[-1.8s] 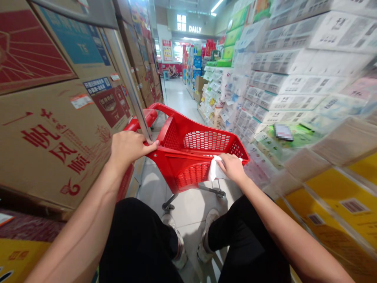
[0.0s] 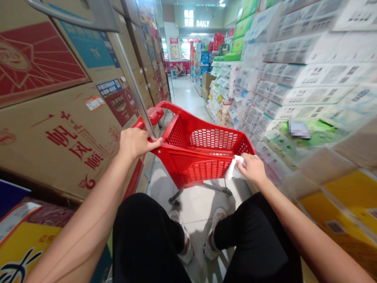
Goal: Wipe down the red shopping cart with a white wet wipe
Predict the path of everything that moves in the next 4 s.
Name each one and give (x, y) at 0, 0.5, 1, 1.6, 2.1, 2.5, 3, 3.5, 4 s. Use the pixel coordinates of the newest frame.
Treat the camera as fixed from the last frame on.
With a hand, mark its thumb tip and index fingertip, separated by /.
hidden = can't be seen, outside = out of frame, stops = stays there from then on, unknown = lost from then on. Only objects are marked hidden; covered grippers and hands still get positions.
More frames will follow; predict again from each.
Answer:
red shopping cart: (193, 148) (193, 145) (195, 148) (197, 145) (194, 148) (195, 146) (188, 149) (186, 146) (182, 140)
white wet wipe: (235, 166) (188, 160) (232, 164) (191, 161) (235, 165) (191, 162) (215, 167) (213, 164) (200, 163)
left hand: (161, 139)/(148, 140) (165, 138)/(151, 139) (164, 139)/(151, 139) (164, 138)/(151, 140) (160, 138)/(147, 140) (162, 139)/(149, 140) (151, 140)/(138, 143) (149, 135)/(130, 121) (184, 145)/(166, 136)
right hand: (237, 161)/(240, 161) (188, 152)/(192, 153) (234, 158)/(237, 158) (192, 154)/(195, 153) (239, 157)/(241, 160) (189, 154)/(196, 155) (216, 159)/(221, 160) (215, 151)/(219, 154) (202, 154)/(207, 157)

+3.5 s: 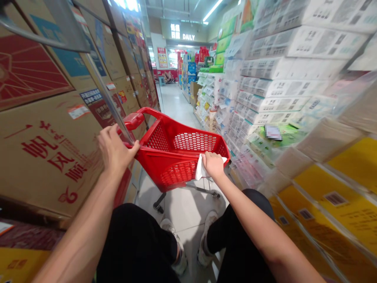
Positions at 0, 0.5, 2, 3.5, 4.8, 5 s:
white wet wipe: (201, 167) (190, 168) (193, 187) (197, 181) (196, 183) (201, 181)
left hand: (139, 143)/(119, 130) (173, 151)/(155, 143) (154, 149)/(155, 145) (152, 154)/(152, 147) (154, 151)/(156, 145) (155, 150)/(156, 144)
right hand: (202, 156)/(206, 158) (191, 159)/(196, 161) (201, 175)/(194, 176) (181, 190)/(186, 189) (189, 178)/(193, 180) (196, 173)/(199, 177)

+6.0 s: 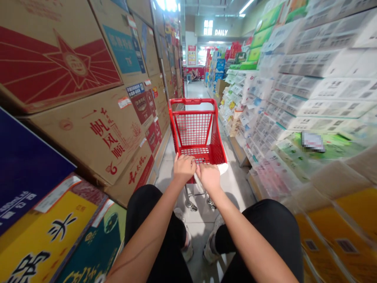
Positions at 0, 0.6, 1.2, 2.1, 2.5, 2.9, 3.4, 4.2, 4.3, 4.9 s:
white wet wipe: (210, 173) (213, 173) (218, 171) (211, 177) (218, 171) (218, 177) (211, 173) (218, 170) stops
left hand: (193, 162)/(196, 160) (193, 159)/(197, 160) (200, 163)/(201, 166) (199, 164)/(198, 170) (200, 164)/(199, 168) (199, 163)/(197, 168) (198, 159)/(201, 160) (200, 160)/(201, 157) (201, 160)/(201, 158) (199, 157)/(201, 158)
right hand: (196, 167)/(199, 171) (198, 168)/(200, 171) (208, 169)/(210, 173) (209, 169)/(212, 173) (210, 169)/(211, 172) (216, 168)/(218, 171) (202, 168)/(204, 172) (198, 167)/(199, 169) (202, 167)/(203, 170) (197, 168)/(198, 170)

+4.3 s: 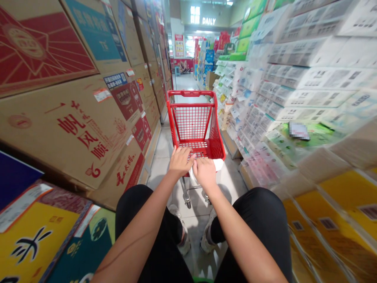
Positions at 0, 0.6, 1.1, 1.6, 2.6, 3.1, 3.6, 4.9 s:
white wet wipe: (212, 165) (212, 165) (211, 163) (206, 160) (205, 170) (216, 166) (211, 173) (199, 164)
left hand: (194, 155)/(194, 153) (191, 152)/(194, 153) (194, 151)/(194, 157) (190, 151)/(189, 156) (193, 156)/(191, 163) (190, 159)/(187, 166) (199, 163)/(196, 168) (174, 160)/(175, 160)
right hand: (196, 162)/(197, 165) (190, 163)/(192, 166) (199, 159)/(200, 162) (204, 156)/(205, 159) (204, 164)/(207, 164) (213, 164)/(215, 161) (207, 165)/(210, 167) (199, 151)/(201, 153)

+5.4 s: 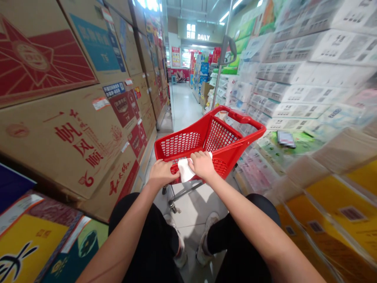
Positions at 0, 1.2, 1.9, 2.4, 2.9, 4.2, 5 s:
red shopping cart: (203, 149) (209, 152) (211, 154) (211, 153) (211, 154) (205, 154) (203, 152)
white wet wipe: (186, 169) (214, 164) (179, 172) (221, 164) (183, 169) (206, 165) (199, 166)
left hand: (178, 170)/(172, 169) (173, 167)/(169, 169) (174, 168)/(170, 170) (174, 168)/(170, 170) (172, 167)/(168, 171) (179, 158)/(177, 164) (178, 158)/(176, 164)
right hand: (189, 159)/(194, 160) (211, 159)/(217, 157) (173, 167)/(179, 164) (216, 156)/(224, 156) (178, 165)/(184, 164) (207, 156)/(213, 158) (200, 157)/(205, 159)

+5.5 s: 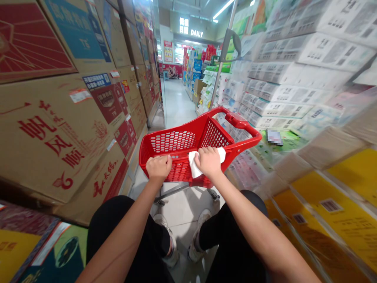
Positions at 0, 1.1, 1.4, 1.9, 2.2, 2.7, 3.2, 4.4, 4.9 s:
white wet wipe: (196, 164) (178, 167) (194, 163) (187, 165) (181, 165) (199, 162) (198, 163) (205, 160) (179, 165)
left hand: (168, 157)/(167, 163) (169, 158)/(168, 163) (169, 157)/(167, 163) (169, 156)/(168, 163) (169, 156)/(167, 163) (170, 156)/(168, 163) (165, 157)/(162, 163) (161, 157)/(160, 163) (160, 157)/(159, 162)
right hand: (196, 154)/(200, 156) (179, 157)/(182, 160) (196, 154)/(200, 156) (189, 155)/(192, 158) (183, 157)/(188, 159) (200, 152)/(203, 155) (198, 154)/(204, 155) (206, 150)/(209, 152) (181, 157)/(187, 157)

